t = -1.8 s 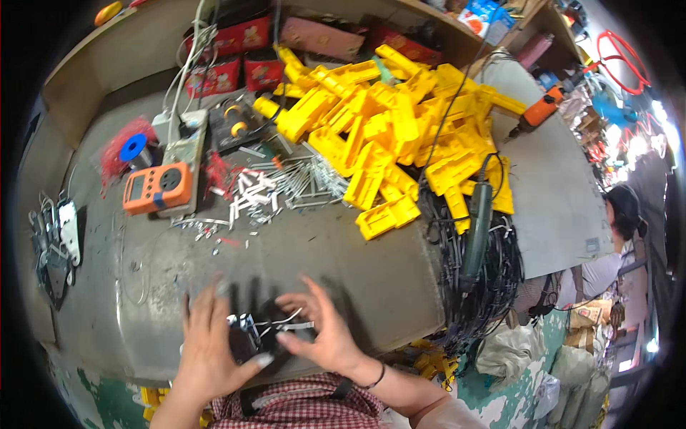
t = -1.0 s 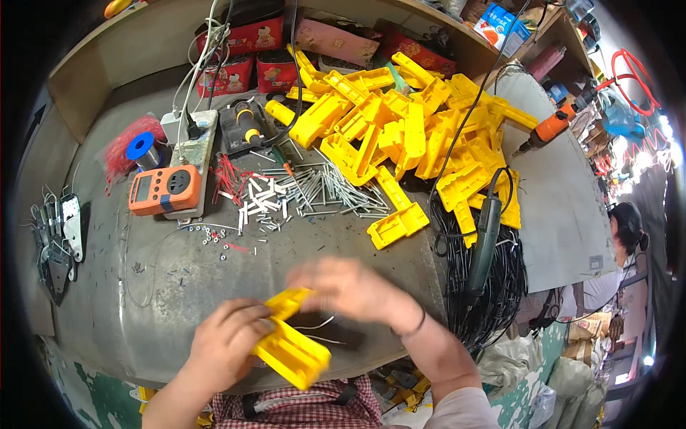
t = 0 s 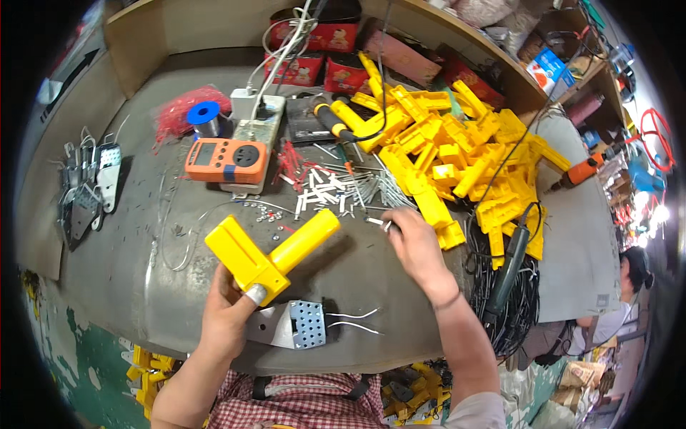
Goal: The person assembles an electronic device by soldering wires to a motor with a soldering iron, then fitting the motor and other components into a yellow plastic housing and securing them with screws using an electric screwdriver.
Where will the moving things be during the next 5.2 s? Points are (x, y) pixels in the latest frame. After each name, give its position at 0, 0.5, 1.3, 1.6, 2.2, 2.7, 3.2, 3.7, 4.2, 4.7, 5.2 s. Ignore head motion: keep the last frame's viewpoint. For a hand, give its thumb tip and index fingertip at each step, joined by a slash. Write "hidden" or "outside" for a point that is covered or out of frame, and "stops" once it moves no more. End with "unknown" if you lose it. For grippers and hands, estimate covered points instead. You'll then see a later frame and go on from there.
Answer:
yellow T-shaped plastic housing: (263, 268) (278, 290) (302, 275) (312, 263) (353, 301) (353, 308) (345, 313) (342, 322) stops
metal heating plate with perforated guard: (289, 325) (289, 325) (289, 325) (289, 325) (286, 329) (286, 332) (281, 329) (274, 326) stops
long silver screws: (376, 222) (310, 300) (367, 284) hidden hidden hidden hidden hidden hidden hidden hidden
dark green electric screwdriver: (509, 268) (509, 268) (509, 268) (509, 268) (509, 268) (509, 268) (509, 268) (514, 259) (465, 304) (448, 318) (447, 316)
left hand: (261, 288)/(247, 253) (276, 312)/(270, 266) (310, 314)/(293, 267) (313, 298)/(286, 251) (325, 349)/(322, 300) (323, 352)/(322, 308) (325, 351)/(320, 302) (312, 346)/(307, 306) (308, 357)/(316, 313) (311, 355)/(314, 312) (257, 254)/(262, 237)
right hand: (390, 232)/(384, 221) (334, 301)/(321, 285) (373, 284)/(366, 258) (355, 314)/(359, 285) (399, 317)/(378, 294) (400, 319)/(378, 298) (372, 335)/(369, 312) (495, 279)/(519, 266) (487, 291)/(477, 277) (481, 307)/(471, 289) (484, 308)/(476, 285)

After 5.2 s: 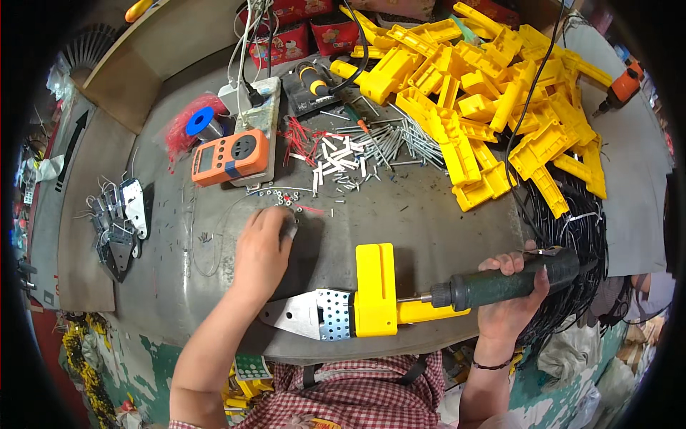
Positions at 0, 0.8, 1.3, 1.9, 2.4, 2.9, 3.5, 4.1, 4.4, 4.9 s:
yellow T-shaped plastic housing: (378, 300) (378, 300) (378, 300) (378, 300) (378, 300) (378, 300) (378, 300) (378, 300) (381, 286) (376, 282)
metal heating plate with perforated guard: (314, 314) (317, 317) (318, 318) (316, 315) (314, 315) (315, 317) (313, 314) (309, 314) (318, 304) (326, 303)
dark green electric screwdriver: (502, 282) (498, 286) (503, 286) (505, 284) (505, 285) (506, 290) (509, 286) (514, 281) (527, 281) (511, 300)
left hand: (285, 241)/(285, 223) (326, 309)/(317, 303) (331, 309)/(323, 297) (334, 311)/(337, 299) (328, 313)/(340, 298) (331, 314)/(338, 305) (336, 307)/(335, 302) (339, 318)/(347, 305) (357, 312)/(345, 290) (330, 267)/(317, 246)
right hand: (544, 269)/(532, 241) (543, 271)/(531, 244) (546, 274)/(536, 247) (549, 272)/(537, 243) (552, 273)/(541, 241) (554, 280)/(543, 246) (554, 276)/(544, 245) (556, 265)/(543, 239) (570, 266)/(558, 235) (554, 293)/(546, 257)

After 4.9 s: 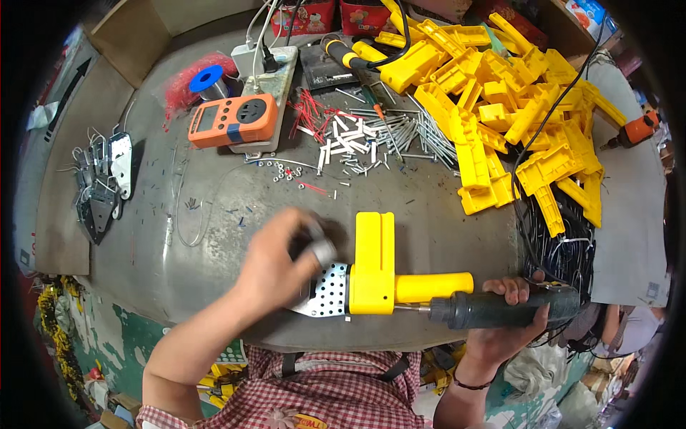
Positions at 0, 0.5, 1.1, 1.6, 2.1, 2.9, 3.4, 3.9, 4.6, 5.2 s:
yellow T-shaped plastic housing: (376, 276) (376, 276) (364, 279) (363, 279) (365, 279) (367, 282) (352, 275) (333, 301) (359, 323) (359, 323)
metal heating plate with perforated guard: (317, 294) (317, 294) (301, 288) (295, 291) (297, 290) (298, 286) (302, 286) (284, 290) (293, 316) (293, 316)
dark green electric screwdriver: (501, 308) (495, 309) (494, 307) (491, 309) (497, 309) (499, 316) (602, 232) (546, 212) stops
black power cord: hidden hidden hidden hidden hidden hidden hidden (579, 255) (618, 275) (514, 233)
left hand: (321, 254)/(310, 229) (306, 284)/(299, 276) (317, 322)/(308, 317) (315, 324)/(316, 311) (317, 324)/(320, 310) (324, 325)/(327, 312) (288, 312)/(287, 283) (274, 279)/(276, 259) (475, 387)/(502, 306) (323, 173)/(327, 161)
right hand: (545, 307)/(542, 271) (542, 305)/(536, 266) (539, 304)/(532, 273) (541, 301)/(532, 270) (544, 303)/(534, 273) (542, 311)/(533, 285) (597, 211)/(600, 210) (578, 251)/(581, 258) (633, 281)/(622, 250) (398, 226)/(394, 209)

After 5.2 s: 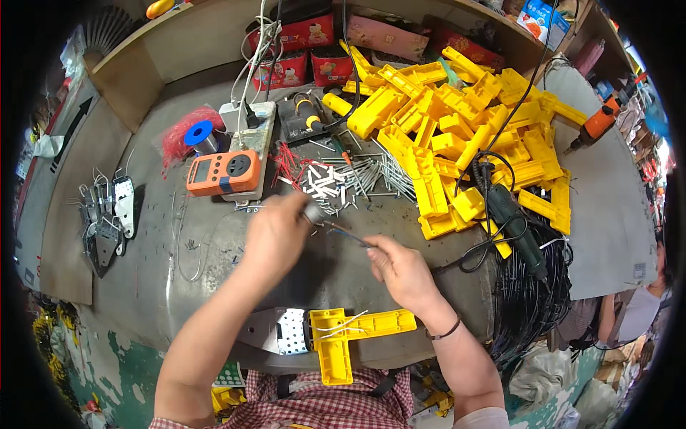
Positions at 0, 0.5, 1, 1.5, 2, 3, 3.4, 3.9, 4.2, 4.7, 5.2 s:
black power cord: (477, 249) (470, 253) (453, 252) (454, 250) (456, 251) (471, 254) (464, 256) (470, 256) (471, 255) (464, 252) (463, 255)
white insulating sleeve: hidden (291, 235) (312, 286) (318, 300) (333, 301) (359, 303) (360, 319) (354, 320) (353, 326) (340, 302) hidden
white insulating sleeve: hidden hidden hidden hidden hidden (305, 264) (308, 288) (312, 292) (321, 301) (337, 297) hidden
left hand: (302, 215)/(305, 205) (285, 243)/(288, 223) (313, 292)/(308, 275) (319, 307)/(312, 290) (322, 313)/(322, 303) (310, 271)/(309, 257) (314, 294)/(314, 281) (316, 296)/(317, 285) (320, 312)/(322, 296) (299, 312)/(313, 296) (289, 186)/(298, 179)
right hand: (369, 256)/(366, 242) (360, 278)/(355, 263) (356, 300)/(343, 297) (357, 303)/(346, 306) (345, 308)/(343, 296) (365, 286)/(361, 286) (361, 301)/(358, 300) (362, 306)/(364, 299) (361, 309)/(364, 302) (333, 311)/(331, 287) (348, 290)/(350, 297)

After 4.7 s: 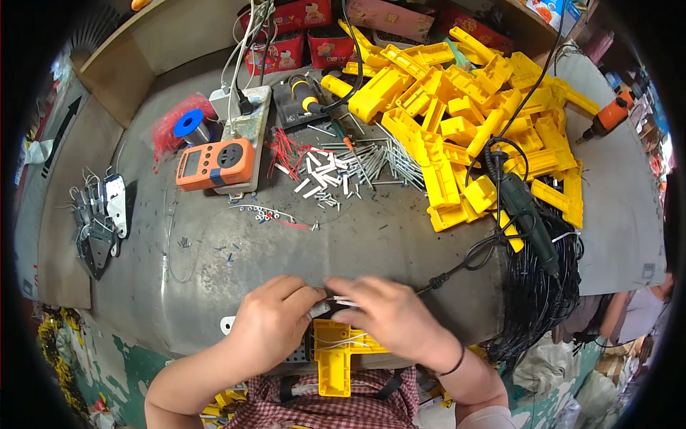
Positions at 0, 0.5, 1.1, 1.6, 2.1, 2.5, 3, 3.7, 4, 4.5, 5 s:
black power cord: (480, 251) (478, 252) (482, 250) (475, 252) (465, 262) (471, 266) (469, 263) (474, 261) (469, 262) (453, 266) (448, 267)
thin red wire: hidden hidden (299, 224) (350, 266) (326, 286) (331, 300) (344, 337) (333, 310) (329, 298) (306, 300) hidden
left hand: (303, 314)/(317, 297) (290, 176)/(299, 168) (271, 233)/(281, 211) (330, 281)/(314, 249) (316, 299)/(321, 286) (320, 311)/(322, 301) (345, 339)/(344, 321) (342, 334)/(346, 315) (313, 317)/(316, 299) (316, 307)/(314, 294) (322, 324)/(317, 302)
right hand: (339, 313)/(337, 288) (355, 289)/(356, 295) (366, 279)/(361, 285) (344, 280)/(347, 263) (342, 311)/(350, 310) (377, 325)/(373, 315) (369, 322)/(368, 312) (381, 327)/(367, 314) (361, 304)/(366, 294) (356, 303)/(359, 290) (338, 307)/(341, 300)

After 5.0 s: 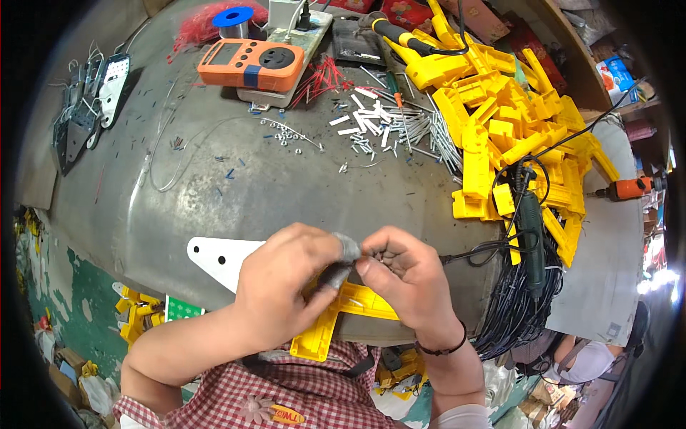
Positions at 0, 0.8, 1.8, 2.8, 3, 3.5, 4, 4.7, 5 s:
thin red wire: hidden hidden (313, 251) (337, 259) (345, 252) (341, 243) (340, 245) (333, 236) (333, 236)
left hand: (329, 279)/(343, 251) (342, 281)/(367, 260) (290, 265)/(290, 249) (328, 297)/(336, 286) (327, 291)/(332, 277) (330, 288)/(336, 272) (333, 290)/(338, 272) (325, 280)/(326, 261) (324, 278)/(327, 261)
right hand: (353, 263)/(355, 256) (351, 263)/(343, 260) (345, 243)/(347, 244) (365, 298)/(371, 288) (369, 284)/(372, 270) (365, 288)/(370, 277) (369, 286)/(369, 273) (366, 272)/(365, 260) (360, 278)/(362, 265)

